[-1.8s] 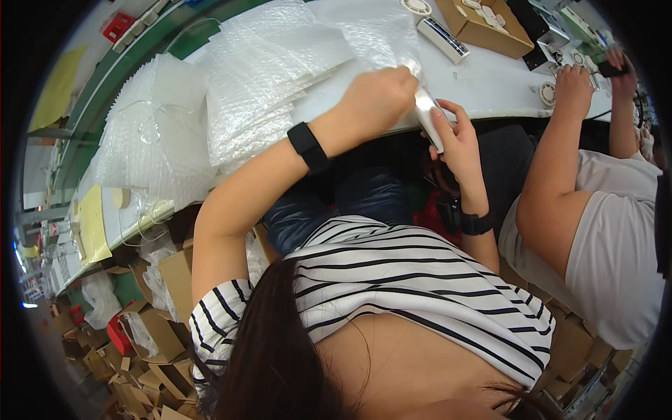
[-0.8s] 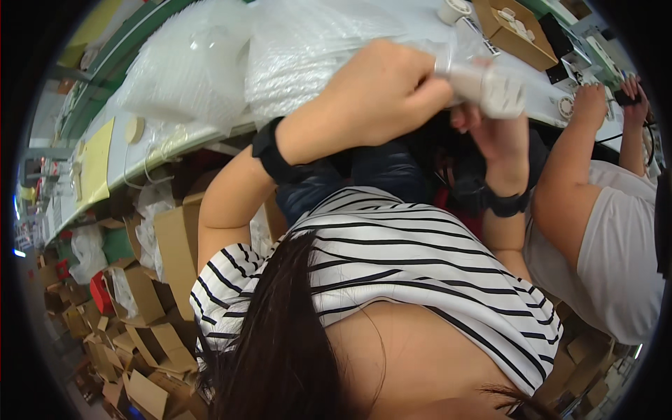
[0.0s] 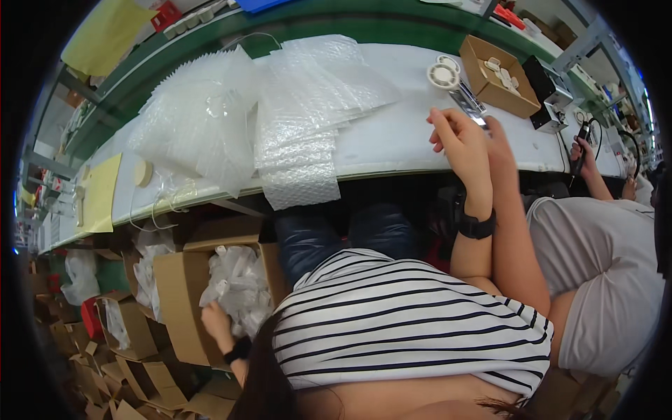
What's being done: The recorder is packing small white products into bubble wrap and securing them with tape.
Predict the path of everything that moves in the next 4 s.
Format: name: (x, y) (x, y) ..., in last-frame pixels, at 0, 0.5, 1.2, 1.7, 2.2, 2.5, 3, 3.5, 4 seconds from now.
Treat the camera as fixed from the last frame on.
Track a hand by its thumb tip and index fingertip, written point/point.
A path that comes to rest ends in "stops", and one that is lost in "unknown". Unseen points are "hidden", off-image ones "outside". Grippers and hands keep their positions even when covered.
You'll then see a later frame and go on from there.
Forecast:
white handheld fan: (458, 94) (458, 94) (436, 84) (441, 110) (430, 151) (439, 154) (439, 152) (444, 156) (440, 148)
bubble wrap bag: hidden (362, 85) (344, 65) (377, 78) (388, 80) (406, 86) (412, 88) (421, 102) (424, 114)
left hand: (211, 300)/(217, 311) (290, 213)/(281, 218) (366, 96)/(358, 95) (398, 123)/(392, 128) (405, 105)/(400, 106) (424, 133)/(422, 126) (402, 122)/(391, 118) (414, 137)/(401, 133) (415, 140)/(400, 140)
right hand: (431, 112)/(426, 126) (432, 109)/(441, 104) (437, 88)/(443, 81) (452, 103)/(445, 101) (428, 152)/(445, 132) (433, 142)/(448, 126) (438, 140)/(440, 134) (445, 137)/(432, 139) (445, 126)/(426, 131)

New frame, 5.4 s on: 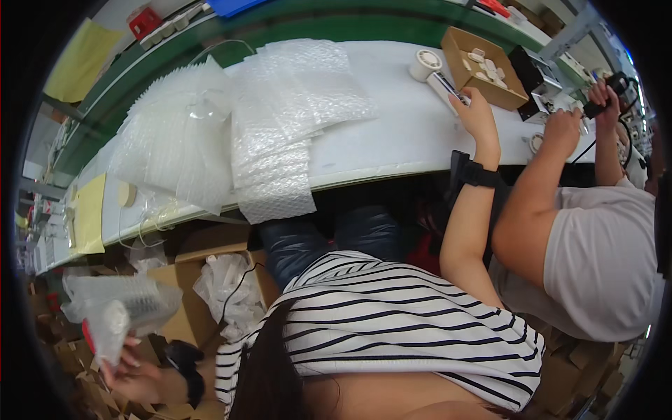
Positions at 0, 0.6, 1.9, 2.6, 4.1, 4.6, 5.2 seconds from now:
white handheld fan: (440, 83) (442, 80) (436, 139) (399, 154) (415, 145) (368, 191) hidden
bubble wrap bag: (118, 307) (230, 277) hidden hidden hidden hidden hidden
bubble wrap bag: (331, 94) (331, 94) (365, 84) (379, 87) (398, 135) (363, 202) (217, 298)
left hand: (110, 353)/(120, 339) (256, 277)/(255, 278) (398, 135)/(389, 133) (383, 130)/(375, 122) (406, 148)/(390, 156) (263, 176)/(256, 237) (209, 307)/(214, 316)
right hand: (455, 91)/(466, 87) (451, 101)/(465, 105) (458, 178)/(433, 170) (424, 173)/(408, 176) (443, 154)/(416, 151) (577, 159)/(491, 126) (434, 97)/(457, 84)

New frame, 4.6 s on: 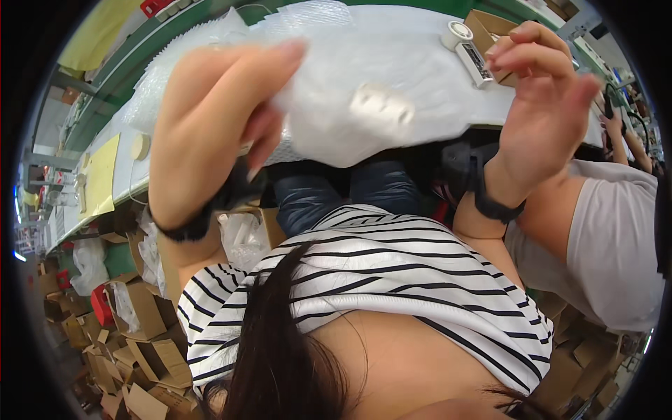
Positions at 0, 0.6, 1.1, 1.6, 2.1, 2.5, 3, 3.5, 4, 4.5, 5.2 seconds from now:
white handheld fan: (467, 54) (467, 54) (460, 40) (450, 67) (448, 71) (428, 83) (428, 83) (435, 89) (431, 84) (454, 72) (450, 51)
bubble wrap bag: (370, 103) (224, 267) hidden hidden hidden hidden hidden hidden hidden hidden hidden
bubble wrap bag: hidden (333, 45) (333, 45) (344, 43) (355, 39) (373, 30) (368, 26) (420, 48) (417, 53) (399, 32) (405, 44)
left hand: (263, 63)/(253, 138) (216, 275)/(221, 285) (284, 182)/(272, 196) (339, 61)/(329, 60) (397, 81)/(387, 82) (401, 56)/(395, 54) (396, 51)/(392, 50) (399, 74)/(399, 67) (384, 61)/(372, 62) (385, 74)/(369, 75) (393, 51)/(378, 48)
right hand: (583, 68)/(496, 44) (443, 55)/(466, 44) (456, 69)/(471, 72) (462, 100)/(453, 102) (460, 110)/(438, 111) (429, 120)/(428, 118) (425, 121)/(431, 109) (428, 111)/(416, 119) (428, 110)/(411, 118) (447, 97)/(424, 104) (433, 71)/(414, 77)

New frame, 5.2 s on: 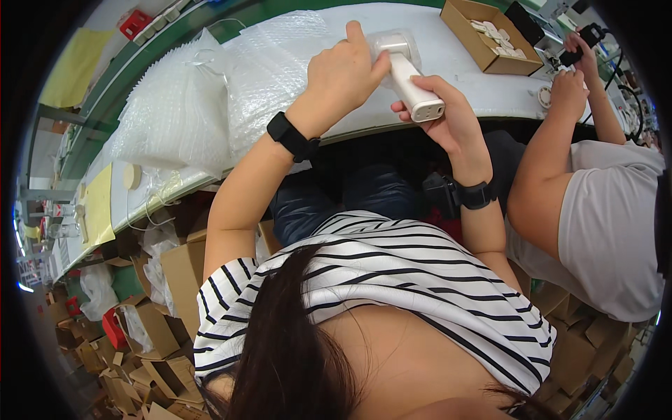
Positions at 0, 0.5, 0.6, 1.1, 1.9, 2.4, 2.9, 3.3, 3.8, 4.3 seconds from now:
white handheld fan: (408, 78) (409, 82) (405, 79) (398, 81) (193, 287) (239, 252) hidden hidden hidden hidden
white handheld fan: hidden hidden hidden hidden (435, 57) (435, 57) (435, 57) (435, 57) (447, 73) (406, 103)
bubble wrap bag: (391, 47) (382, 55) (389, 63) (397, 71) (193, 287) (239, 252) hidden hidden hidden hidden
bubble wrap bag: hidden hidden hidden hidden (316, 56) (316, 56) (320, 51) (352, 49) (348, 45) (348, 36)
left hand: (378, 56)/(363, 54) (386, 72)/(386, 60) (379, 62)/(377, 50) outside/(341, 10) (182, 293)/(185, 292) (251, 257)/(247, 261) (322, 85)/(317, 81) (366, 89)/(351, 90) (379, 89)/(369, 86) (378, 62)/(375, 60)
right hand: (420, 75)/(401, 82) (421, 69)/(401, 71) (416, 65)/(396, 69) outside/(436, 22) (489, 91)/(477, 80) (507, 36)/(500, 24) (474, 22)/(473, 33) (440, 72)/(460, 52) (455, 94)/(449, 103) (416, 124)/(416, 122)

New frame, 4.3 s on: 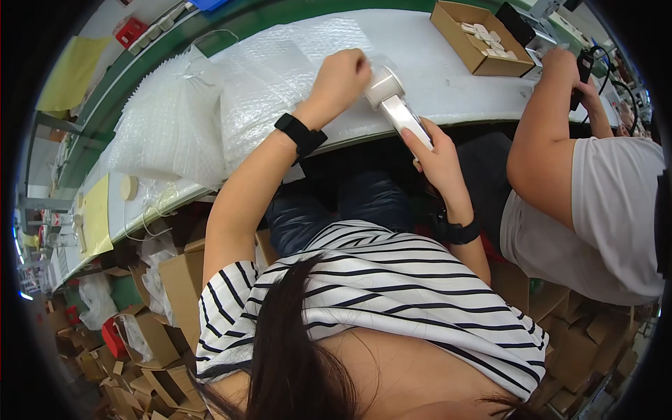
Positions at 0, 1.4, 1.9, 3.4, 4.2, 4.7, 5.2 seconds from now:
white handheld fan: (397, 109) (399, 106) (394, 113) (385, 82) (254, 166) (189, 301) (227, 260)
bubble wrap bag: (338, 44) (353, 53) (324, 59) (369, 69) (255, 172) (188, 300) (225, 259)
left hand: (369, 69)/(365, 66) (361, 87)/(357, 84) (373, 86)/(368, 80) (413, 125)/(415, 115) (128, 127)/(149, 104) (168, 310)/(173, 309) (231, 269)/(225, 273)
right hand: (407, 130)/(408, 128) (410, 123)/(402, 126) (396, 128)/(398, 126) (417, 103)/(408, 94) (473, 50)/(442, 57) (380, 76)/(373, 76) (252, 75)/(256, 64)

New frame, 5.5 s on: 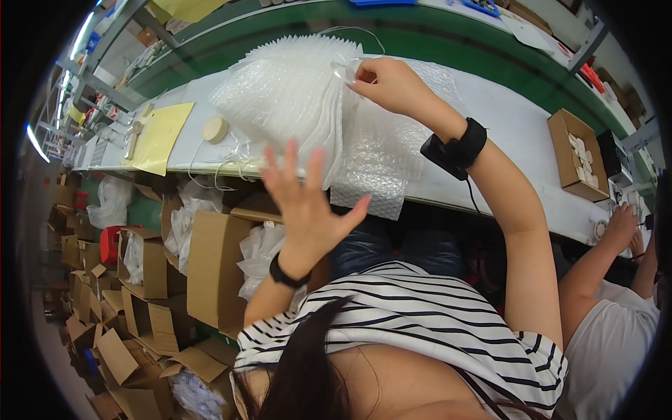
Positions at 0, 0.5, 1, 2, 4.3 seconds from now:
bundle of bubble wrap bags: (289, 100) (278, 94) (265, 106) (247, 94) (305, 88)
roll of beige tape: (215, 129) (215, 129) (242, 115) (327, 83) (337, 100)
left hand: (346, 184)/(307, 144) (324, 119)/(290, 85) (219, 124)/(199, 114) (327, 103)/(313, 69) (366, 132)/(371, 113)
right hand: (350, 90)/(363, 83) (333, 105)/(341, 103) (296, 94)/(305, 71) (341, 103)/(333, 85) (509, 179)/(514, 168)

